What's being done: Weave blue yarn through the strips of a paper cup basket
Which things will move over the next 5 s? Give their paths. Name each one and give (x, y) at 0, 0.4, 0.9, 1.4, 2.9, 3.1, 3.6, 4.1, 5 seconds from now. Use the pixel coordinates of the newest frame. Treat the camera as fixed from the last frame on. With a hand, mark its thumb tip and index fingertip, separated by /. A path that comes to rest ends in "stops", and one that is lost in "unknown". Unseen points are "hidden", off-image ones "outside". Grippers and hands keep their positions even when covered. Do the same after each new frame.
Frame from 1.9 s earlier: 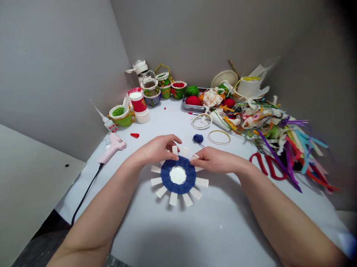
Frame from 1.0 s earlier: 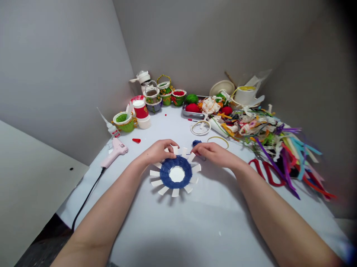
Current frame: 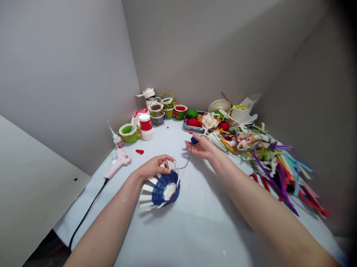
paper cup basket woven with blue yarn: (165, 188) (163, 190) (163, 191) (162, 194) (165, 193) (176, 199) (183, 212) (185, 209) (185, 208)
small blue yarn ball: (194, 140) (169, 120) (175, 124) (181, 128) stops
left hand: (171, 174)/(176, 163) (169, 173)/(173, 163) (169, 175)/(175, 164) (169, 176)/(176, 165) (170, 175)/(176, 165) (177, 180)/(181, 171) (182, 186)/(187, 182) (182, 188)/(186, 184) (180, 190)/(186, 181)
right hand: (191, 135)/(192, 138) (183, 100)/(182, 99) unknown

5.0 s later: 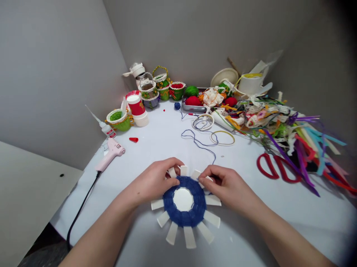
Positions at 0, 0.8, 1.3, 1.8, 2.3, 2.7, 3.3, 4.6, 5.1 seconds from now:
paper cup basket woven with blue yarn: (184, 201) (186, 199) (192, 195) (190, 197) (193, 185) (193, 185) (188, 195) (191, 186) (186, 179)
left hand: (176, 181)/(184, 169) (196, 176)/(198, 175) (195, 167)/(195, 168) (193, 169)/(195, 169) (190, 158)/(191, 160) (188, 158)/(190, 161) (195, 172)/(199, 170) (194, 161)/(193, 161) (188, 156)/(188, 155)
right hand: (202, 180)/(201, 184) (204, 176)/(204, 179) (213, 170)/(211, 162) (213, 176)/(210, 166) (212, 166)/(212, 168) (211, 169)/(209, 171) (206, 172)/(204, 174) (216, 170)/(220, 173) (218, 173)/(209, 166)

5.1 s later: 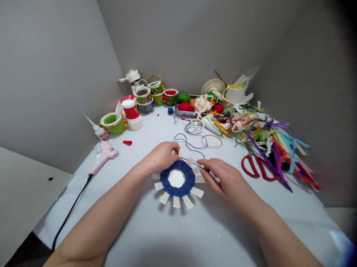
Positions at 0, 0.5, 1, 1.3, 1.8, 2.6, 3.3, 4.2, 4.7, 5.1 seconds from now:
paper cup basket woven with blue yarn: (177, 179) (177, 175) (181, 183) (181, 197) (183, 190) (185, 187) (182, 177) (180, 184) (182, 195) (186, 188)
left hand: (179, 157)/(179, 156) (176, 154)/(176, 153) (179, 164)/(178, 160) (187, 178)/(195, 167) (188, 169)/(188, 167) (185, 163)/(185, 162) (181, 155)/(180, 155) (183, 167)/(185, 156) (188, 176)/(189, 172) (189, 170)/(190, 167)
right hand: (205, 171)/(197, 165) (199, 164)/(201, 164) (198, 166)/(201, 174) (196, 174)/(202, 184) (205, 162)/(202, 168) (207, 170)/(201, 164) (201, 161)/(205, 163) (199, 171)/(198, 179) (193, 170)/(194, 177) (203, 159)/(199, 159)

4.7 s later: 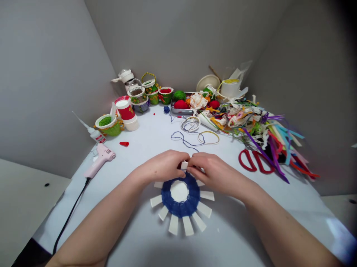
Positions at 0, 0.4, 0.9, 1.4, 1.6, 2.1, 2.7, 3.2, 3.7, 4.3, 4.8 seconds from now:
paper cup basket woven with blue yarn: (180, 193) (184, 185) (184, 182) (183, 177) (182, 177) (181, 174) (182, 181) (183, 187) (180, 182) (180, 175) (179, 169)
left hand: (185, 174)/(186, 169) (186, 168)/(187, 164) (185, 162)/(181, 163) (181, 160)/(179, 158) (179, 161)/(180, 158) (180, 156)/(178, 157) (184, 166)/(183, 155) (188, 170)/(184, 168) (184, 161)/(179, 164) (180, 156)/(178, 157) (178, 151)/(175, 152)
right hand: (190, 168)/(191, 174) (200, 156)/(195, 156) (203, 159)/(201, 156) (205, 154)/(206, 154) (199, 156)/(201, 162) (197, 162)/(200, 167) (199, 166)/(202, 174) (199, 163)/(198, 168) (204, 160)/(206, 166) (204, 160)/(203, 163) (198, 158)/(203, 167)

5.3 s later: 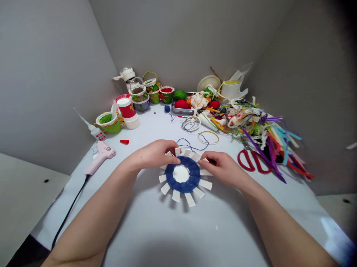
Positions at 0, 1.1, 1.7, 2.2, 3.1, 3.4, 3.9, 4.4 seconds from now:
paper cup basket woven with blue yarn: (182, 174) (179, 179) (179, 169) (187, 183) (181, 180) (180, 175) (180, 169) (187, 172)
left hand: (180, 161)/(180, 157) (182, 157)/(178, 160) (179, 148)/(176, 152) (188, 167)/(188, 160) (181, 158)/(178, 161) (180, 154)/(176, 157) (179, 149)/(175, 153) (178, 154)/(175, 155)
right hand: (200, 161)/(202, 168) (204, 161)/(202, 165) (197, 160)/(205, 171) (201, 163)/(209, 173) (203, 163)/(202, 166) (205, 164)/(203, 165) (205, 155)/(198, 165) (200, 156)/(205, 165)

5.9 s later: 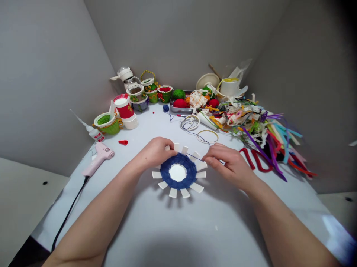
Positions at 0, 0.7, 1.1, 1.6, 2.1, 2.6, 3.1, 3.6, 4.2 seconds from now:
paper cup basket woven with blue yarn: (178, 172) (183, 175) (181, 189) (181, 182) (179, 176) (179, 173) (181, 191) (179, 180) (177, 175)
left hand: (176, 152)/(174, 155) (178, 161)/(178, 155) (186, 168)/(183, 169) (182, 160)/(179, 164) (178, 156)/(176, 159) (178, 155)/(175, 157) (187, 171)/(187, 167) (182, 159)/(178, 161) (178, 154)/(174, 157)
right hand: (206, 159)/(205, 165) (201, 159)/(206, 167) (195, 166)/(203, 176) (201, 158)/(205, 166) (204, 160)/(206, 169) (194, 161)/(201, 174) (192, 169)/(203, 181) (203, 160)/(203, 164) (203, 161)/(203, 168)

